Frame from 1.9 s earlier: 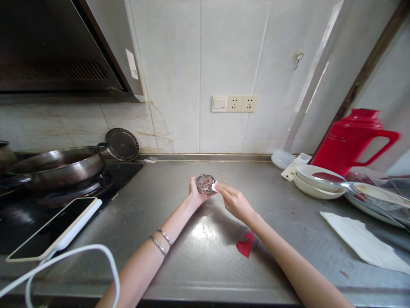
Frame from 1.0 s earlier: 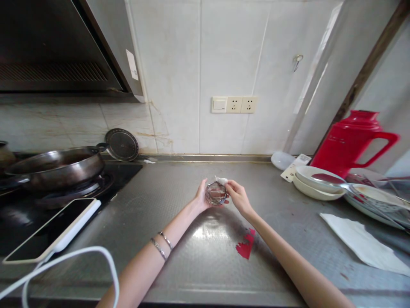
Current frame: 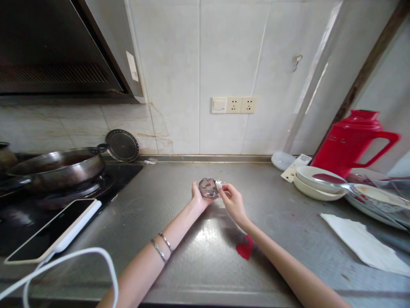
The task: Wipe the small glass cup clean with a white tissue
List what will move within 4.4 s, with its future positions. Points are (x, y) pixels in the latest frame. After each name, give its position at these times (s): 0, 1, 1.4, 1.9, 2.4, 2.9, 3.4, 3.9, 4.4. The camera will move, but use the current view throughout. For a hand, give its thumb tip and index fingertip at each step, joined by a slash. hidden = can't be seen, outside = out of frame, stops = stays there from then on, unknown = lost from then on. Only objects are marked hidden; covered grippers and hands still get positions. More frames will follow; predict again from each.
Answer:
small faceted glass cup: (208, 188) (209, 184) (212, 184) (216, 181) (214, 184) (215, 190) (215, 192) (211, 189) (213, 189)
small folded white tissue: (219, 186) (223, 189) (221, 192) (225, 187) (224, 184) (230, 180) (226, 180) (213, 186) (214, 187)
left hand: (198, 182)/(209, 181) (204, 174)/(209, 177) (208, 175)/(211, 177) (209, 172)/(211, 169) (223, 197)/(214, 181) (223, 202)/(216, 186) (223, 206)/(217, 185) (221, 200)/(215, 183) (222, 199)/(217, 187)
right hand: (220, 188)/(218, 190) (225, 187)/(225, 187) (221, 189)/(217, 188) (225, 181)/(220, 184) (223, 184)/(218, 188) (230, 179)/(228, 186) (226, 183)/(226, 182) (219, 196)/(207, 190) (221, 196)/(209, 190)

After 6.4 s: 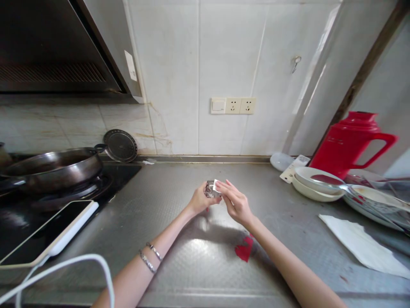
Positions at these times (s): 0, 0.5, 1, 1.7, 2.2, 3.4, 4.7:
left hand: (221, 199)/(216, 187) (223, 201)/(216, 184) (222, 200)/(215, 185) (223, 201)/(217, 187) (221, 198)/(215, 187) (219, 192)/(216, 185) (218, 203)/(212, 179)
right hand: (224, 196)/(214, 189) (225, 196)/(215, 188) (224, 194)/(215, 186) (224, 195)/(214, 188) (224, 193)/(215, 186) (217, 197)/(216, 179) (220, 187)/(216, 182)

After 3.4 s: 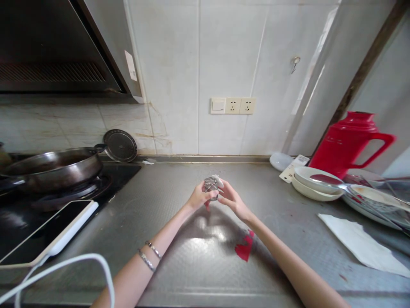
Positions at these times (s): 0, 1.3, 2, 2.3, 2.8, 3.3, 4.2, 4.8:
small folded white tissue: (218, 181) (220, 182) (211, 187) (209, 189) (212, 185) (219, 183) (220, 181) (217, 183)
left hand: (219, 192)/(216, 185) (218, 203)/(212, 179) (214, 205)/(213, 182) (215, 205)/(216, 184) (215, 206)/(217, 184) (219, 207)/(216, 183) (221, 204)/(215, 184) (222, 202)/(216, 187)
right hand: (217, 196)/(215, 179) (220, 186)/(216, 182) (219, 195)/(208, 191) (218, 197)/(207, 193) (221, 195)/(209, 190) (224, 188)/(217, 181) (224, 187)/(217, 181) (223, 190)/(214, 183)

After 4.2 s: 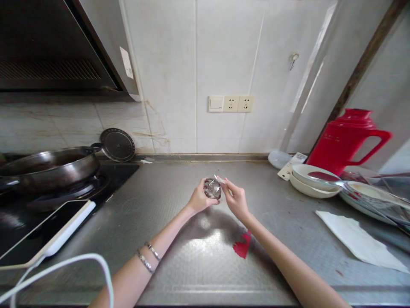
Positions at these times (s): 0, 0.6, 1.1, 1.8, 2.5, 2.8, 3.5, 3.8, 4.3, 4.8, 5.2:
small folded white tissue: (218, 179) (214, 181) (209, 186) (214, 181) (209, 186) (215, 181) (205, 188) (203, 192) (203, 189) (212, 183) (214, 182)
left hand: (219, 203)/(213, 182) (220, 201)/(214, 185) (218, 200)/(213, 184) (219, 202)/(213, 184) (218, 204)/(213, 185) (218, 202)/(213, 185) (217, 197)/(213, 190) (215, 196)/(208, 185) (216, 197)/(210, 187) (217, 193)/(210, 184) (218, 194)/(213, 185)
right hand: (222, 185)/(215, 179) (221, 188)/(212, 181) (217, 192)/(207, 185) (221, 189)/(212, 181) (218, 192)/(208, 185) (222, 189)/(213, 181) (216, 198)/(203, 192) (213, 200)/(200, 196) (214, 198)/(202, 193) (220, 193)/(210, 185) (222, 192)/(213, 185)

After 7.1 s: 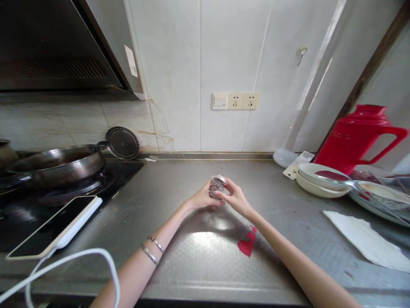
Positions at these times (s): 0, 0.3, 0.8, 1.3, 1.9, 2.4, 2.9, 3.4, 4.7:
small folded white tissue: (220, 178) (217, 179) (213, 179) (214, 180) (214, 178) (214, 179) (214, 181) (215, 179) (211, 184)
left hand: (224, 204)/(222, 185) (223, 203)/(219, 183) (222, 200)/(216, 179) (218, 201)/(216, 181) (215, 199)/(213, 178) (217, 199)/(213, 179) (219, 199)/(213, 180) stops
right hand: (216, 192)/(216, 178) (221, 185)/(216, 179) (218, 191)/(212, 179) (221, 189)/(213, 181) (221, 189)/(213, 181) (220, 190)/(212, 181) (220, 190)/(211, 182) (222, 189)/(214, 181) (220, 192)/(209, 186)

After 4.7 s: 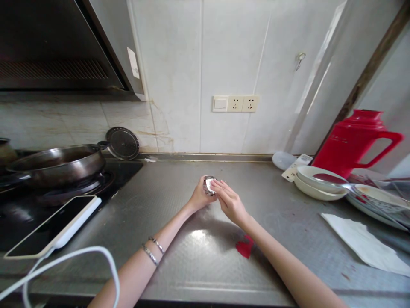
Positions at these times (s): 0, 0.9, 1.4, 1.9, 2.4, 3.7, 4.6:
small folded white tissue: (210, 185) (208, 188) (212, 185) (214, 183) (217, 182) (222, 179) (212, 186)
right hand: (219, 193)/(209, 187) (220, 196)/(206, 192) (222, 194)/(211, 187) (222, 191)/(214, 185) (223, 190)/(215, 183) (219, 186)/(216, 180) (219, 193)/(210, 185)

